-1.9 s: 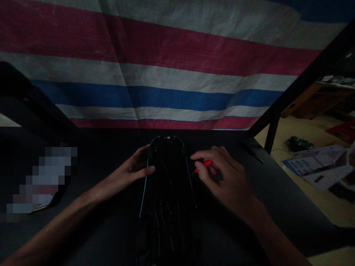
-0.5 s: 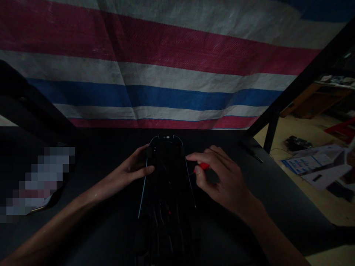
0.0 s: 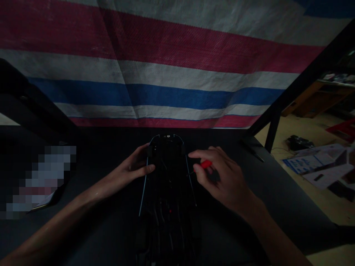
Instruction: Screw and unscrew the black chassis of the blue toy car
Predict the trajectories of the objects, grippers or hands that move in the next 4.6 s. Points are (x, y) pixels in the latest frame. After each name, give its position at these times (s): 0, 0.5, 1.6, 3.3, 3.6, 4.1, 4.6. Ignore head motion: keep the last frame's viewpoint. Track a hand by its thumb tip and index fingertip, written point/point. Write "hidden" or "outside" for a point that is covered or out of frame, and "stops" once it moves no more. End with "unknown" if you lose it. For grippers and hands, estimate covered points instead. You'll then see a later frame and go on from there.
red-handled screwdriver: (204, 166) (203, 164) (214, 148) (205, 151) (206, 150) (207, 151) (218, 141)
left hand: (157, 164)/(156, 143) (152, 158)/(150, 140) (188, 182)/(191, 178) (177, 174)/(180, 179) (179, 179)/(187, 178) (173, 177)/(186, 182) (192, 168)/(192, 172)
right hand: (196, 165)/(187, 159) (201, 161)/(189, 156) (209, 150)/(201, 142) (203, 155)/(194, 147) (204, 154)/(195, 147) (204, 154)/(195, 148) (215, 143)/(209, 137)

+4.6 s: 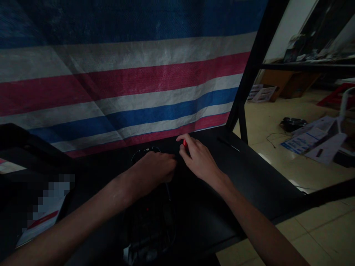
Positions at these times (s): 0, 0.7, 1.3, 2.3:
red-handled screwdriver: (184, 144) (191, 149) (178, 151) (117, 179)
left hand: (168, 171)/(170, 175) (153, 158)/(157, 151) (135, 171)/(133, 155) (132, 174)/(140, 160)
right hand: (182, 147)/(177, 143) (187, 141)/(183, 142) (176, 143)/(179, 148) (108, 178)/(115, 184)

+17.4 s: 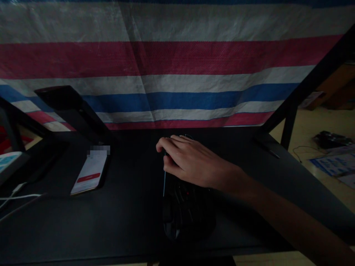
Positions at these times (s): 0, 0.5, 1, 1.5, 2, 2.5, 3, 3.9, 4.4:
red-handled screwdriver: hidden hidden hidden (216, 144) (218, 161) (219, 163) (219, 163) (219, 163) hidden
black toy car chassis: (186, 192) (186, 192) (186, 192) (186, 192) (186, 192) (185, 190) (187, 188) (190, 193) (217, 180)
right hand: (165, 157)/(160, 155) (165, 158)/(159, 159) (163, 157)/(160, 156) (208, 148)/(204, 143) (214, 159)/(212, 154) (162, 144)/(176, 135) (166, 140)/(177, 133) (167, 170)/(174, 140) (209, 151)/(212, 159)

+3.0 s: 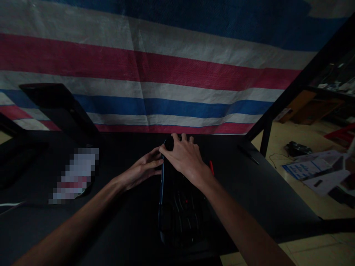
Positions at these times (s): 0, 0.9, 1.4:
black toy car chassis: (182, 192) (185, 196) (210, 183)
right hand: (162, 146)/(172, 139) (163, 175)/(169, 146) (202, 157)/(204, 164)

